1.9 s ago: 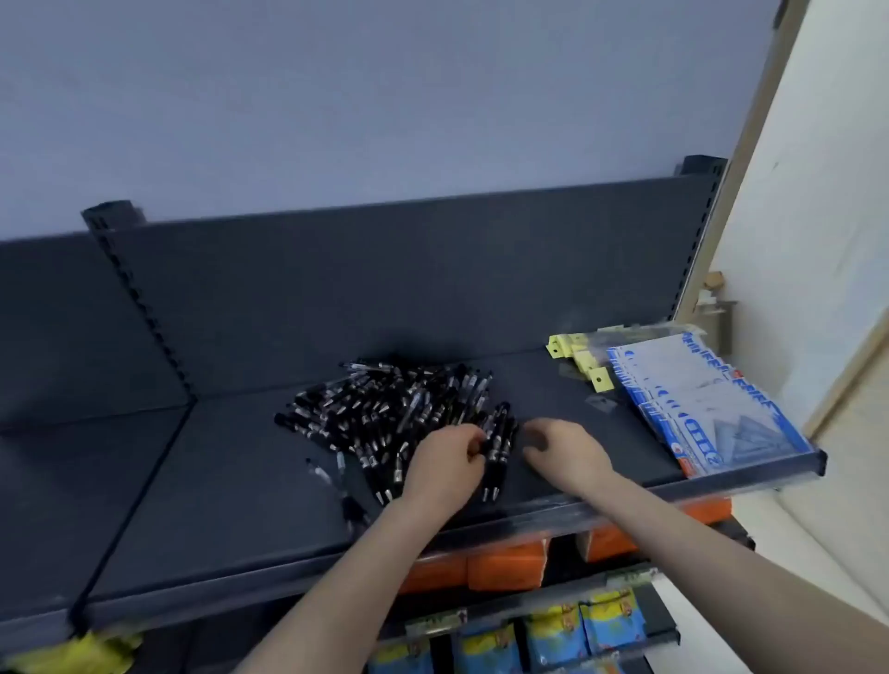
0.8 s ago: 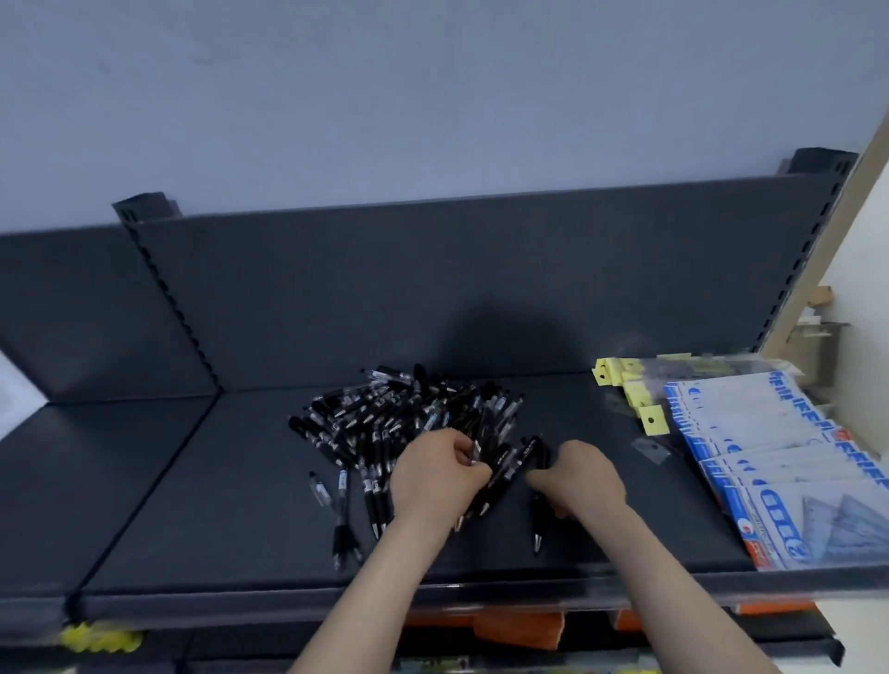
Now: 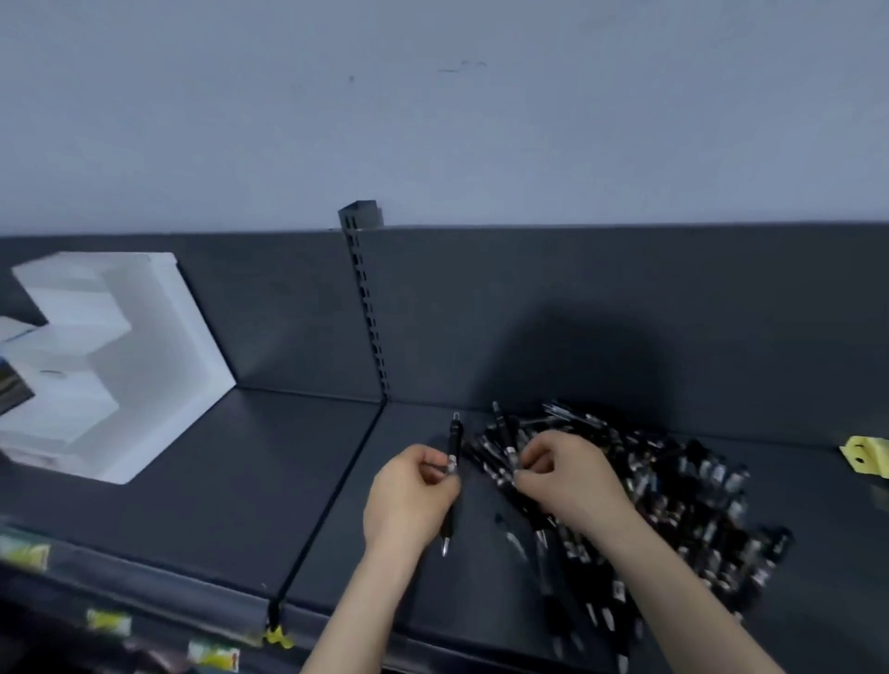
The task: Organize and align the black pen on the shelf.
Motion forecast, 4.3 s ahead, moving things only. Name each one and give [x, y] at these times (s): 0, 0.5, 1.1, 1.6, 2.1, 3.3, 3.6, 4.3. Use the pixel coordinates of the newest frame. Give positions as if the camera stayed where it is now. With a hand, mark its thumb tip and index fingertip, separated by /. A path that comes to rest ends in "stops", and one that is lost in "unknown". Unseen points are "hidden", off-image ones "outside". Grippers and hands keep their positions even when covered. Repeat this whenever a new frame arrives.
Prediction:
black pen with silver bands: [451, 482] [356, 473] [355, 480] [359, 477] stops
black pen with silver bands: [514, 463] [388, 473] [373, 484] stops
black pen with silver bands: hidden hidden hidden hidden hidden [474, 412] [370, 427] [359, 477]
black pen with silver bands: hidden hidden hidden hidden hidden [531, 433] [440, 461] [389, 484]
left hand: [453, 473]/[451, 465] [359, 467]/[364, 453] [362, 467]/[365, 455] [387, 444]/[387, 427] [517, 425]/[524, 418] [467, 409]/[477, 401] [367, 441]/[375, 423] [363, 470]/[368, 462]
right hand: [519, 476]/[522, 473] [390, 467]/[395, 462] [380, 473]/[386, 468] [431, 476]/[435, 464] [615, 444]/[604, 428] [533, 443]/[530, 424] [440, 466]/[441, 449] [393, 480]/[396, 468]

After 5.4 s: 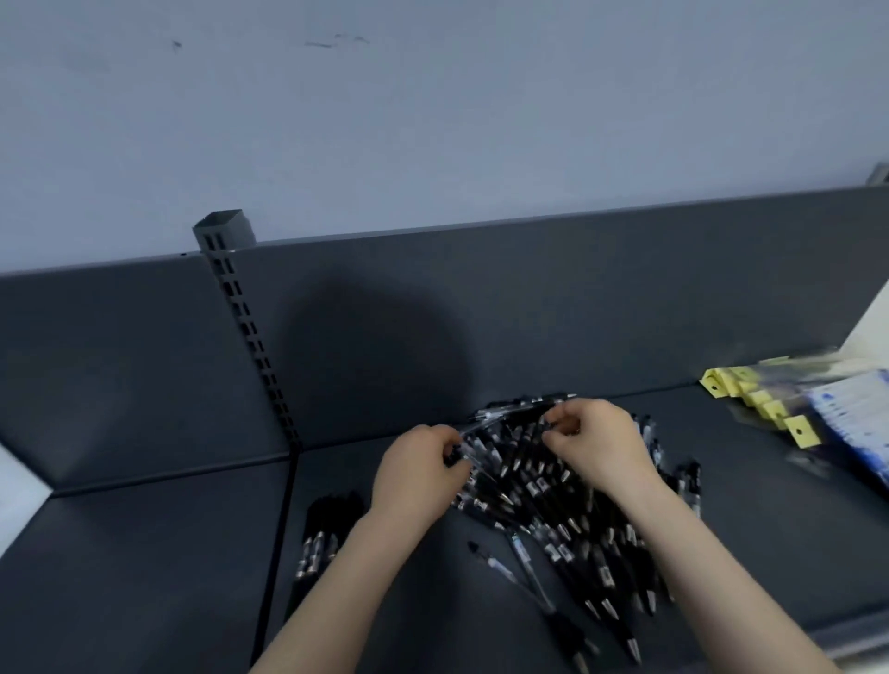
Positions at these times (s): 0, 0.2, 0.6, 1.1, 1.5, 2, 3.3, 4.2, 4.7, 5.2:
black pen with silver bands: hidden hidden hidden [522, 441] [507, 465] [373, 515] hidden hidden hidden hidden
black pen with silver bands: hidden hidden hidden [618, 478] [624, 467] [445, 520] [366, 554] hidden hidden hidden
black pen with silver bands: hidden hidden hidden hidden hidden [711, 508] [711, 508] [711, 508] [694, 511] [627, 460]
left hand: [467, 454]/[463, 430] [498, 435]/[497, 421] [515, 441]/[516, 437] [520, 445]/[516, 433] [509, 471]/[509, 453] [376, 524]/[379, 508] [350, 516]/[344, 488] [532, 438]/[533, 423] [532, 440]/[536, 417] [528, 451]/[527, 420]
right hand: [546, 432]/[543, 418] [589, 415]/[585, 403] [634, 450]/[631, 446] [617, 475]/[622, 455] [628, 478]/[622, 446] [448, 533]/[436, 503] [411, 534]/[414, 497] [685, 505]/[677, 482] [710, 519]/[712, 499] [634, 472]/[628, 459]

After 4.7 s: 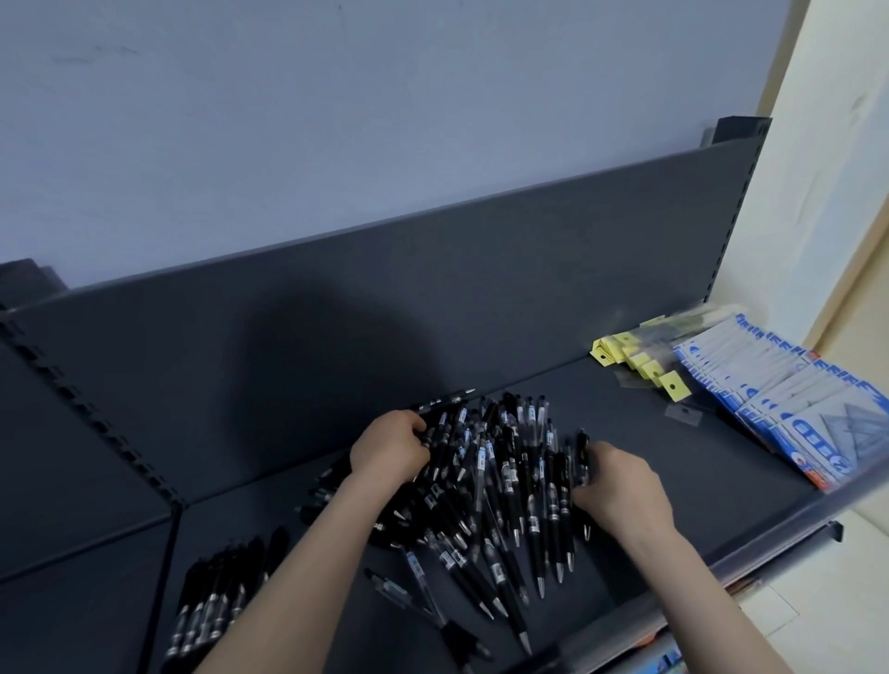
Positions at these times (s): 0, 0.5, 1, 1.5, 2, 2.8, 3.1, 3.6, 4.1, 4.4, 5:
black pen with silver bands: [425, 439] [412, 447] [297, 553] [162, 624] [171, 628] hidden hidden hidden hidden hidden hidden
black pen with silver bands: [583, 484] [509, 451] [349, 546] [267, 590] [257, 602] hidden hidden hidden hidden hidden hidden
clear pen with black grip: hidden hidden hidden hidden hidden hidden [357, 471] [339, 500] [441, 509] [579, 487] [655, 464]
clear pen with black grip: [432, 603] [432, 603] [432, 603] [432, 603] [432, 603] [432, 603] [432, 603] [421, 581] [522, 546] [644, 502] [669, 465]
left hand: [421, 448]/[426, 422] [406, 464]/[406, 430] [294, 577]/[299, 533] [155, 647]/[163, 595] [169, 622]/[178, 586] [318, 491]/[321, 465] [349, 489]/[349, 479] [335, 521]/[341, 505] [444, 535]/[443, 505] [590, 500]/[576, 467] [673, 473]/[659, 455]
right hand: [591, 491]/[593, 471] [509, 463]/[502, 452] [339, 558]/[329, 547] [250, 615]/[248, 582] [247, 608]/[250, 595] [381, 495]/[375, 468] [406, 513]/[397, 492] [431, 584]/[418, 569] [509, 541]/[507, 506] [628, 487]/[624, 464] [667, 444]/[660, 434]

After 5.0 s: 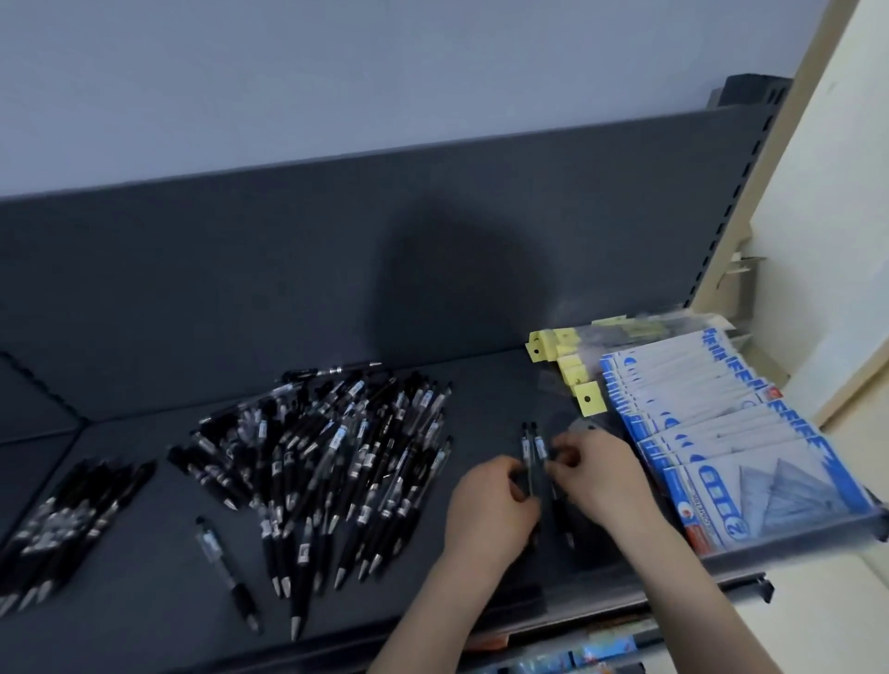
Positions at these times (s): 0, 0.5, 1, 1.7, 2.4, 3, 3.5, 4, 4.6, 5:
clear pen with black grip: [226, 571] [226, 571] [226, 571] [201, 526] [248, 536] [396, 532] [518, 483] [524, 471] stops
clear pen with black grip: hidden hidden hidden [432, 481] [438, 491] [512, 495] [533, 475] stops
left hand: [534, 494]/[531, 471] [515, 473]/[500, 435] [240, 533]/[228, 528] [203, 522]/[188, 496] [249, 531]/[246, 503] [404, 521]/[401, 502] [520, 474]/[514, 464] [519, 468]/[510, 439] [399, 509]/[389, 502] [406, 521]/[388, 513]
right hand: [545, 461]/[545, 449] [537, 449]/[532, 427] [424, 466]/[421, 443] [413, 508]/[430, 462] [432, 492]/[437, 494] [509, 506]/[504, 483] [567, 476]/[566, 463] [574, 470]/[570, 462] [456, 489]/[451, 474] [447, 494]/[450, 497]

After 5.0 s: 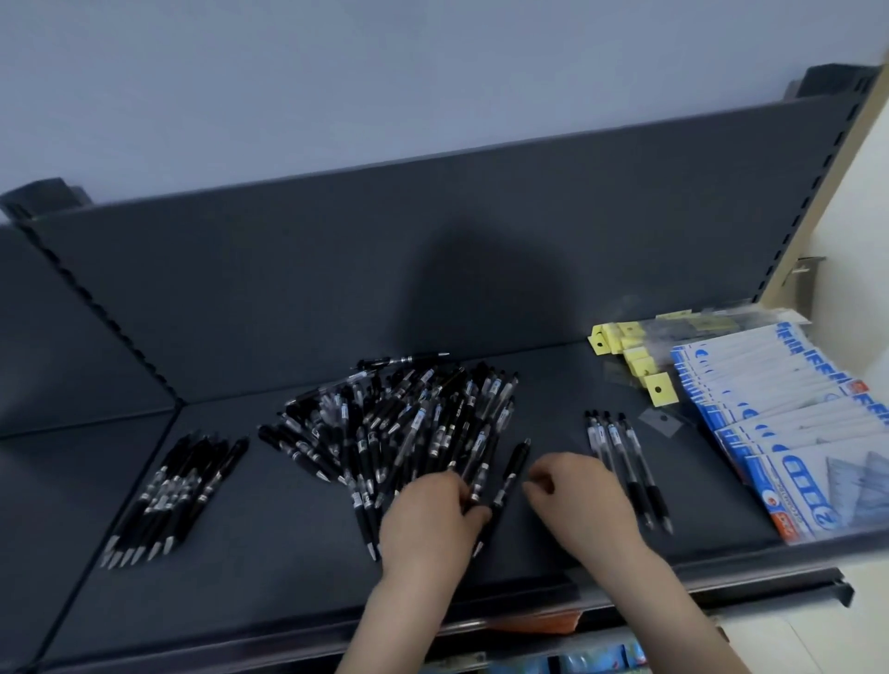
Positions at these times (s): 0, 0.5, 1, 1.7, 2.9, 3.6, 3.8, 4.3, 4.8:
black pen with silver bands: [475, 489] [391, 488] [209, 489] [124, 505] hidden hidden hidden hidden hidden
black pen with silver bands: [501, 496] [496, 498] [291, 516] [192, 497] [191, 496] hidden hidden hidden hidden
black pen with silver bands: hidden hidden hidden hidden hidden [264, 480] [265, 488] [230, 474] [165, 493]
black pen with silver bands: hidden hidden hidden hidden hidden [279, 498] [278, 500] [281, 506] [222, 503]
left hand: [489, 497]/[470, 490] [399, 491]/[392, 481] [210, 502]/[214, 489] [117, 505]/[127, 509] [145, 470]/[156, 449] [233, 472]/[244, 456] [253, 469]/[251, 462] [238, 482]/[239, 466] [167, 491]/[172, 483]
right hand: [526, 474]/[527, 479] [495, 481]/[513, 491] [293, 493]/[293, 495] [211, 493]/[210, 486] [266, 458]/[264, 442] [271, 497]/[287, 481] [268, 487]/[287, 488] [265, 492]/[282, 477] [227, 496]/[242, 489]

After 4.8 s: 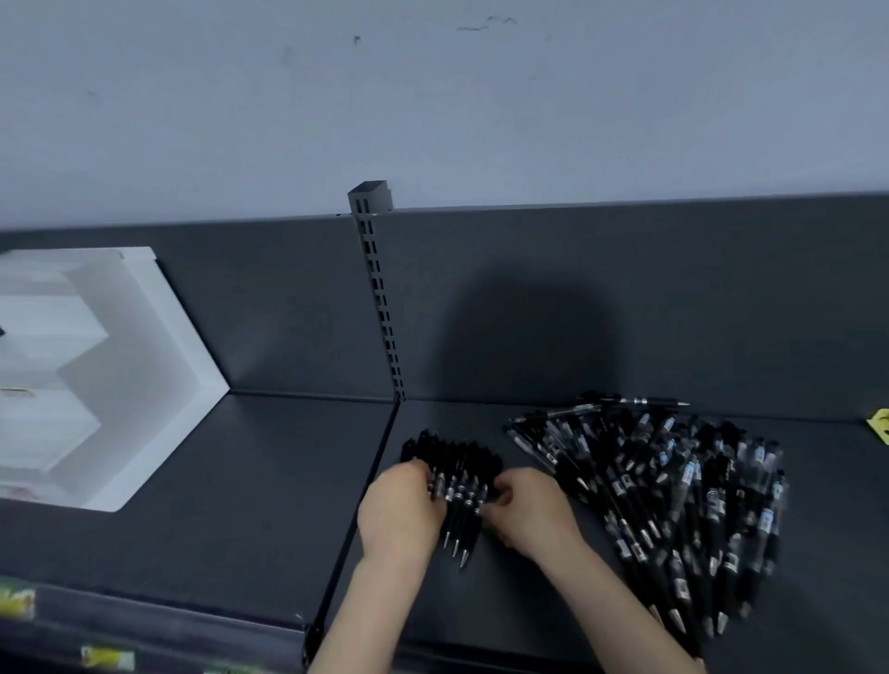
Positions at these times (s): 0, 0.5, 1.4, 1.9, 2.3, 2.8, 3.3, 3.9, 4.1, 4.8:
black pen with silver bands: hidden hidden hidden [626, 547] [625, 574] [516, 592] [421, 478] [414, 483] hidden hidden
black pen with silver bands: hidden hidden [571, 425] [662, 473] [678, 502] [592, 515] [475, 499] hidden hidden hidden
black pen with silver bands: hidden hidden hidden hidden hidden hidden hidden hidden [525, 428] [581, 410]
left hand: [431, 486]/[431, 479] [466, 457]/[461, 435] [540, 458]/[540, 448] [647, 552]/[607, 555] [626, 573]/[624, 599] [509, 601]/[509, 612] [417, 486]/[414, 490] [418, 480]/[418, 475] [435, 479]/[435, 476] [501, 470]/[501, 469]
right hand: [480, 505]/[488, 502] [540, 465]/[536, 447] [574, 430]/[573, 434] [658, 468]/[649, 457] [676, 495]/[668, 481] [592, 520]/[581, 499] [472, 510]/[468, 486] [503, 479]/[483, 469] [546, 433]/[530, 432] [581, 402]/[585, 390]

